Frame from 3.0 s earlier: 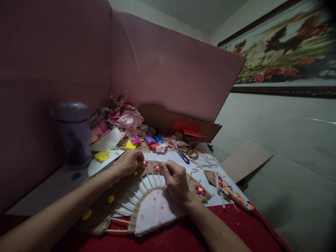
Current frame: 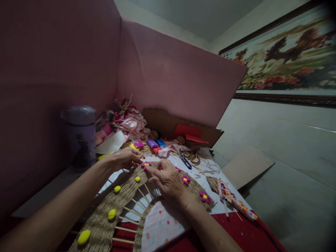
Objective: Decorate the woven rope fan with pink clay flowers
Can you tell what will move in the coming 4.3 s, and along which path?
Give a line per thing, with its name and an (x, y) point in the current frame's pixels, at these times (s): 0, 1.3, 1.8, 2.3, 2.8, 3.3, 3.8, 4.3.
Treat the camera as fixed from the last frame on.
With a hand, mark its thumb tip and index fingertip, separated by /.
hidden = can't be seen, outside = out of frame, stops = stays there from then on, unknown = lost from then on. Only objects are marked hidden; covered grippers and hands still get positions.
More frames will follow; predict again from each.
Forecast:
thin clay sculpting stick: (175, 165) (175, 165) (152, 163) stops
right hand: (149, 178)/(145, 167) (149, 179)/(146, 172) (159, 160)/(156, 163) (154, 162)/(152, 165) (152, 163)/(151, 165) (151, 166)/(148, 167) (153, 165)/(150, 166) (154, 163)/(152, 164)

